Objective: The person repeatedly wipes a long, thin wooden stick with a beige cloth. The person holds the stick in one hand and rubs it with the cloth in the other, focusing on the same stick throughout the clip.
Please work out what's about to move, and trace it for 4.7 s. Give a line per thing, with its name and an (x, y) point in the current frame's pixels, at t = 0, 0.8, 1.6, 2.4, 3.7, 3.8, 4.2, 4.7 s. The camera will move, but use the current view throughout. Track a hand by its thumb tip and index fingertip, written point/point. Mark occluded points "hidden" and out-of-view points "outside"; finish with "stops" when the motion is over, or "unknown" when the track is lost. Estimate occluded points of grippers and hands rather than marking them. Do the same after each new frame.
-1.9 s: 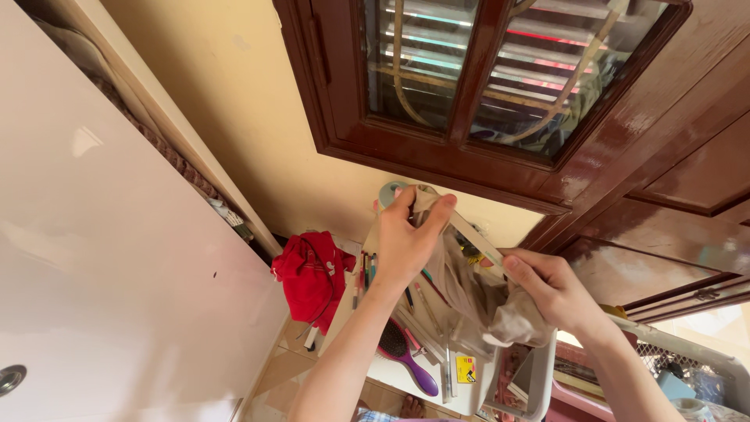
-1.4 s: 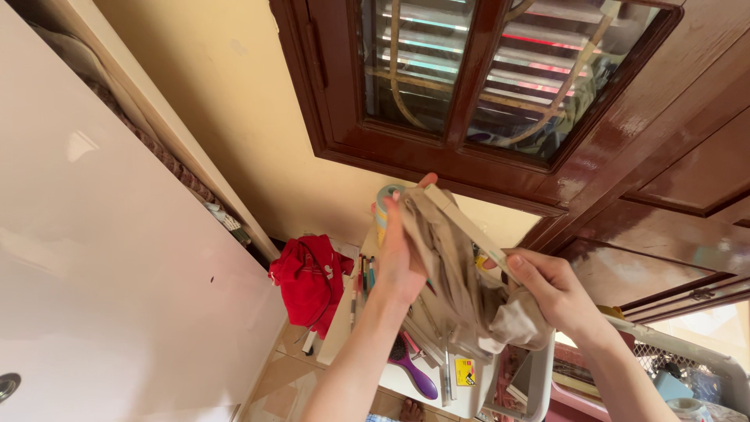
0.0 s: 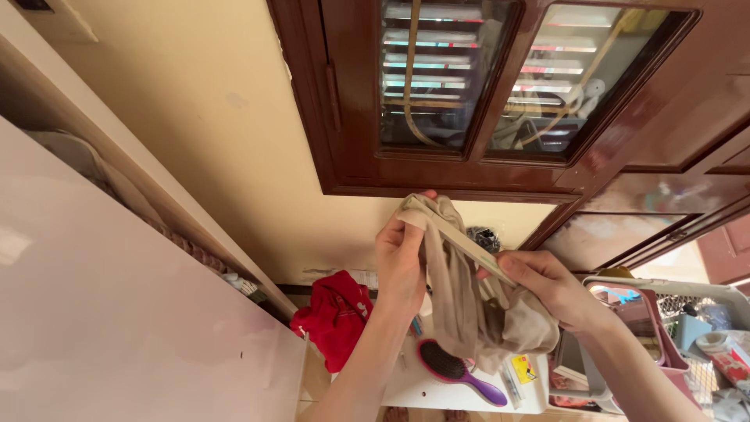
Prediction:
beige cloth: (475, 293) (467, 300) (450, 276) (466, 293) (498, 304) (500, 307) (477, 294) (467, 287)
long pale stick with green print: (461, 239) (442, 232) (433, 221) (436, 215) (499, 256) (505, 253) (483, 255) (469, 262)
left hand: (419, 212)/(431, 196) (431, 230)/(437, 205) (414, 212)/(420, 188) (455, 238)/(459, 207) (468, 289)/(488, 269) (458, 288)/(478, 260) (397, 229)/(415, 215) (392, 206)/(418, 194)
right hand: (504, 262)/(481, 278) (486, 254)/(465, 271) (470, 263)/(459, 268) (473, 264)/(460, 259) (520, 240)/(507, 241) (541, 232)/(525, 233) (544, 253)/(532, 256) (512, 293)/(490, 294)

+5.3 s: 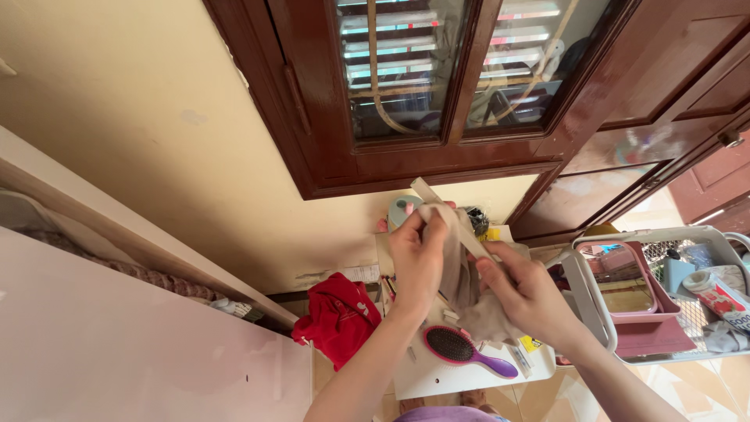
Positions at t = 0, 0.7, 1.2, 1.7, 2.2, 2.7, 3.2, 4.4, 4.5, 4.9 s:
beige cloth: (471, 281) (475, 280) (457, 264) (474, 285) (470, 281) (461, 256) (453, 260) (447, 258) (459, 264) (458, 272)
long pale stick with green print: (457, 225) (461, 218) (459, 226) (459, 214) (460, 218) (436, 207) (438, 219) (453, 211) (449, 215) (440, 227)
left hand: (440, 214)/(451, 207) (453, 223)/(459, 205) (414, 199)/(420, 174) (460, 222)/(444, 180) (438, 216)/(424, 164) (403, 196)/(400, 176) (392, 202)/(398, 186) (378, 207)/(401, 196) (404, 212)/(420, 201) (410, 201)/(431, 200)
right hand: (483, 266)/(475, 256) (488, 263)/(481, 247) (497, 266)/(480, 260) (492, 258)/(480, 248) (509, 259)/(486, 269) (483, 229)/(471, 223) (489, 241)/(476, 236) (500, 239)/(482, 255) (495, 242)/(477, 253) (473, 261)/(462, 262)

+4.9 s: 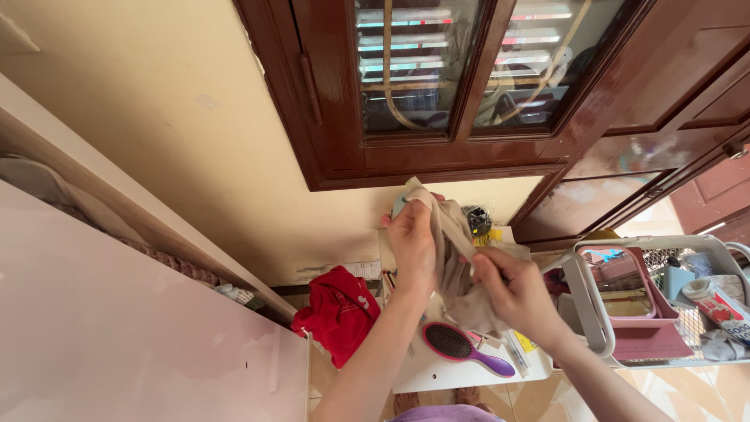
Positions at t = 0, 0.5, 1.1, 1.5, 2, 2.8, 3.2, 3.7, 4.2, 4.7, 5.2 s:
beige cloth: (465, 272) (464, 274) (474, 274) (465, 259) (460, 260) (458, 269) (454, 254) (456, 265) (459, 266) (463, 266) (458, 278)
long pale stick with green print: (449, 226) (449, 226) (455, 215) (455, 218) (454, 220) (451, 228) (453, 210) (447, 221) (448, 218) (453, 211) (451, 223)
left hand: (420, 199)/(441, 199) (421, 200)/(442, 202) (447, 215)/(443, 188) (437, 209)/(432, 178) (430, 201)/(415, 164) (413, 191)/(419, 171) (420, 205)/(398, 162) (413, 198)/(409, 169) (424, 197)/(417, 162) (427, 212)/(399, 158) (421, 198)/(414, 164)
right hand: (480, 261)/(469, 262) (477, 264)/(464, 264) (492, 247)/(479, 257) (490, 252)/(478, 255) (490, 254)/(475, 259) (484, 264)/(473, 273) (494, 248)/(482, 263) (476, 266)/(472, 243) (477, 266)/(475, 245) (492, 256)/(475, 248) (487, 259)/(465, 269)

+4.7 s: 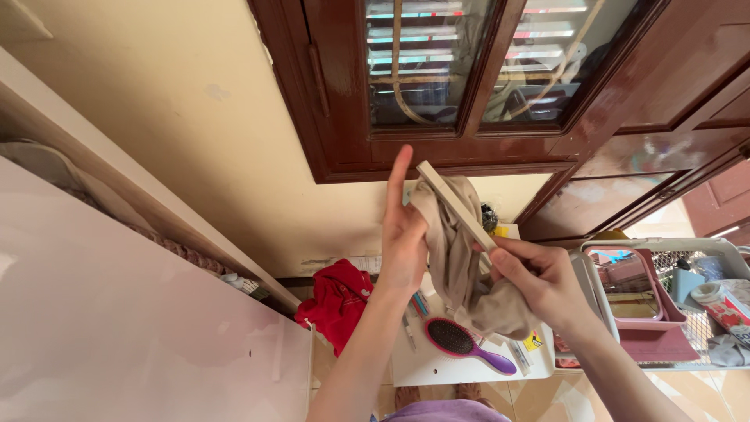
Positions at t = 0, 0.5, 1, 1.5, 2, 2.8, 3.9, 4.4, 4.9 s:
beige cloth: (466, 264) (461, 276) (457, 259) (472, 269) (479, 278) (474, 286) (490, 309) (488, 290) (485, 272)
long pale stick with green print: (458, 209) (456, 221) (448, 211) (451, 190) (456, 189) (448, 195) (472, 213) (471, 212) (442, 210)
left hand: (432, 209)/(405, 154) (427, 194)/(421, 160) (424, 193)/(411, 151) (459, 213)/(412, 151) (472, 228)/(415, 153) (455, 218)/(412, 150) (475, 228)/(478, 172) (461, 213)/(455, 168) (430, 202)/(448, 191)
right hand: (496, 255)/(479, 246) (491, 258)/(468, 267) (482, 260)/(471, 248) (480, 260)/(479, 230) (480, 256)/(477, 226) (472, 266)/(464, 238) (510, 239)/(496, 263) (504, 234)/(489, 257) (509, 214)/(490, 228)

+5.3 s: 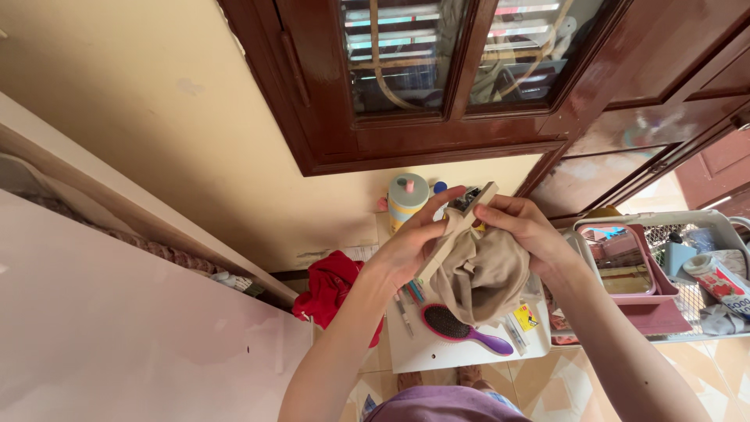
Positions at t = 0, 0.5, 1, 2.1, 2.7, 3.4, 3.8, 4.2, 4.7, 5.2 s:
beige cloth: (478, 270) (477, 271) (473, 267) (450, 257) (465, 278) (376, 288) (336, 317) (357, 304) (393, 287) (390, 299)
long pale stick with green print: (457, 231) (469, 214) (476, 212) (451, 221) (451, 202) (452, 213) (474, 225) stops
left hand: (454, 224)/(464, 189) (422, 227)/(437, 206) (394, 206)/(419, 203) (403, 191)/(408, 176) (449, 260)/(438, 208) (338, 284)/(349, 270) (293, 314)/(309, 299) (317, 304)/(330, 289) (356, 285)/(368, 272) (353, 306)/(362, 292)
right hand: (482, 209)/(469, 208) (503, 197)/(494, 201) (517, 210)/(508, 213) (478, 247)/(476, 242) (481, 229)/(473, 225) (468, 236)/(461, 235) (496, 282)/(491, 276) (488, 292)/(486, 281) (485, 290)/(479, 286) (451, 241)/(448, 236)

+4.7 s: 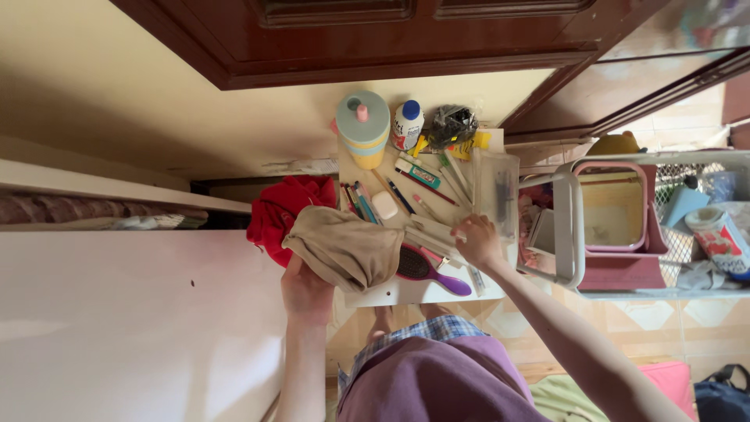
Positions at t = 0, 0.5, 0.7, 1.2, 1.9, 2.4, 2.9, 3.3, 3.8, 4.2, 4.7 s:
beige cloth: (343, 249) (341, 261) (341, 266) (348, 266) (373, 255) (403, 237) (452, 212) (441, 194) (482, 198) (464, 190) (498, 161)
long pale stick: (422, 168) (422, 168) (410, 163) (403, 162) (445, 173) (492, 171) (538, 192) (592, 190) (568, 210) (497, 197) (486, 171)
left hand: (296, 247)/(315, 228) (293, 270)/(308, 249) (295, 276)/(308, 256) (301, 279)/(314, 259) (325, 256)/(340, 236) (361, 231)/(373, 211) (412, 198)/(424, 189) (344, 191)/(358, 172) (471, 181)/(457, 144) (408, 160)/(405, 140) (387, 160)/(383, 140)
right hand: (461, 240)/(455, 235) (432, 178)/(430, 171) (425, 176)/(423, 169) (421, 181)/(420, 178) (467, 202)/(449, 189) (471, 184)/(459, 185) (480, 180)/(471, 170) (514, 171)/(508, 167) (505, 177)/(512, 143) (515, 174)/(511, 150) (589, 129)/(576, 125)

